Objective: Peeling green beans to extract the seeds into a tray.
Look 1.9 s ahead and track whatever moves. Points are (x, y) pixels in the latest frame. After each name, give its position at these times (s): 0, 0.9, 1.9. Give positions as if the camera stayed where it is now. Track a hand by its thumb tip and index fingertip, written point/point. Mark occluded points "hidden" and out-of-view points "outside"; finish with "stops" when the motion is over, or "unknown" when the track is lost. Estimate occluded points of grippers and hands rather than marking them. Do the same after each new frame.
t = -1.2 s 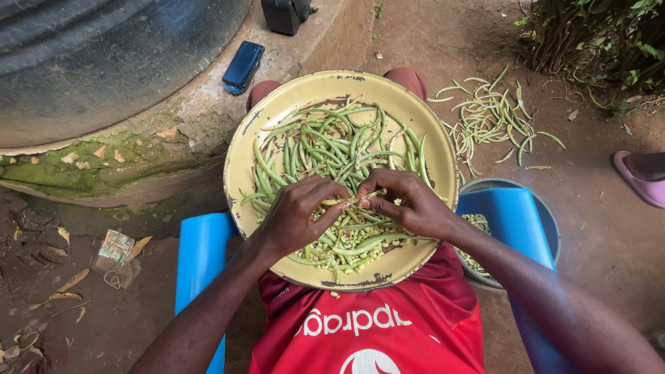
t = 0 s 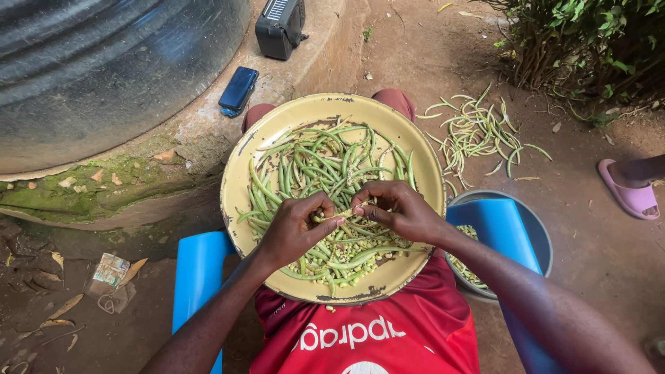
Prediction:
green bean pod: (345, 214) (362, 220) hidden
left hand: (340, 222)/(329, 216) (332, 226)/(328, 211) (326, 224)/(321, 209)
right hand: (359, 211)/(355, 209) (382, 206)/(376, 207) (356, 232)/(355, 215)

